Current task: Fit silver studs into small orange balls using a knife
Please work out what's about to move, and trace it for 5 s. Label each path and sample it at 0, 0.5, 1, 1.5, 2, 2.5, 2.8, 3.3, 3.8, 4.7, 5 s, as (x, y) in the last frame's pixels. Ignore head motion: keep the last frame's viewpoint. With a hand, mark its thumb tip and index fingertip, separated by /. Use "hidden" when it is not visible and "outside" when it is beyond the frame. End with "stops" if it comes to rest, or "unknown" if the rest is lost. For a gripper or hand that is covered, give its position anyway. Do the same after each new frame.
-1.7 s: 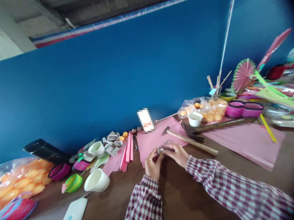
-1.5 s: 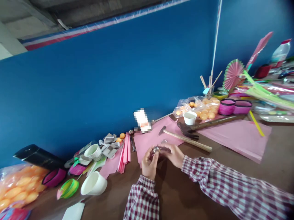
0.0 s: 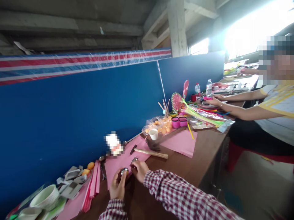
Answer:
orange ball with silver studs: (124, 172) (123, 172) (125, 172) (124, 173) (125, 173) (126, 174) (126, 173) (124, 172) (118, 172) (122, 171) (123, 170)
left hand: (125, 171)/(123, 168) (123, 171)/(122, 168) (126, 172)/(125, 168) (127, 173)/(123, 167) (127, 173)/(125, 167) (122, 172)/(124, 168) (123, 172)/(124, 168) (124, 173)/(122, 168) (118, 171)/(116, 168) (124, 172)/(120, 167) (124, 171)/(121, 167)
right hand: (132, 169)/(129, 167) (132, 170)/(129, 168) (133, 174)/(127, 168) (131, 175)/(127, 169) (128, 175)/(126, 169) (128, 177)/(127, 169) stops

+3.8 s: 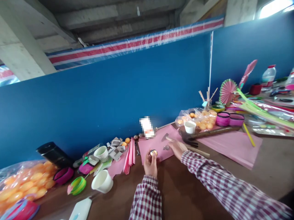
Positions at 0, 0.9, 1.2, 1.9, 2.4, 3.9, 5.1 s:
orange ball with silver studs: (153, 153) (157, 153) (158, 153) (159, 153) (158, 154) stops
left hand: (155, 153)/(151, 149) (160, 155)/(155, 149) (160, 155)/(156, 149) (162, 156)/(157, 149) (162, 156)/(157, 150) (162, 157)/(158, 150) (163, 158)/(159, 151)

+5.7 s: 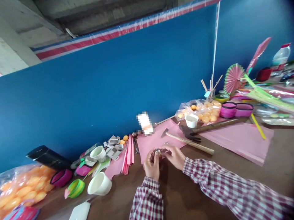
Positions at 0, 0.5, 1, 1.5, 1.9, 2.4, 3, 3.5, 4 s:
orange ball with silver studs: (158, 152) (154, 152) (151, 151) (150, 152) (146, 153) stops
small hammer with pale wooden handle: (187, 142) (187, 142) (187, 141) (189, 141) (177, 145) (176, 150) stops
left hand: (157, 153)/(156, 149) (151, 152)/(150, 149) (148, 151)/(149, 151) (153, 153)/(147, 148) (151, 153)/(144, 149) (150, 154)/(145, 149) (149, 155)/(144, 149) (150, 154)/(145, 150) (148, 152)/(145, 149)
right hand: (161, 153)/(157, 149) (168, 147)/(163, 142) (175, 142)/(168, 135) (182, 138)/(178, 137) (171, 145)/(167, 141) (169, 150)/(163, 143) stops

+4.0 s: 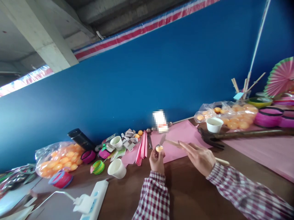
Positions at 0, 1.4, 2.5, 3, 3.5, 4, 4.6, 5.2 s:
orange ball with silver studs: (159, 149) (161, 149) (169, 151) (167, 151) (169, 151) (171, 150) stops
small hammer with pale wooden handle: (193, 151) (207, 142) (202, 146) stops
left hand: (162, 149)/(159, 145) (160, 148)/(162, 148) (167, 151)/(166, 145) (164, 152)/(164, 145) (167, 151)/(166, 145) (169, 150)/(167, 145) (171, 151)/(168, 146) (174, 154)/(169, 145)
right hand: (186, 150)/(179, 141) (198, 140)/(190, 133) (186, 143)/(187, 146) (192, 142)/(188, 139) (186, 146)/(184, 147) (179, 150)/(178, 152) stops

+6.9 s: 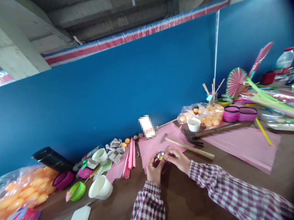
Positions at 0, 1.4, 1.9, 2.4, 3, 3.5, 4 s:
right hand: (165, 156)/(166, 160) (165, 157)/(166, 160) (165, 157)/(167, 160) (164, 158)/(167, 159) (164, 158)/(162, 155) stops

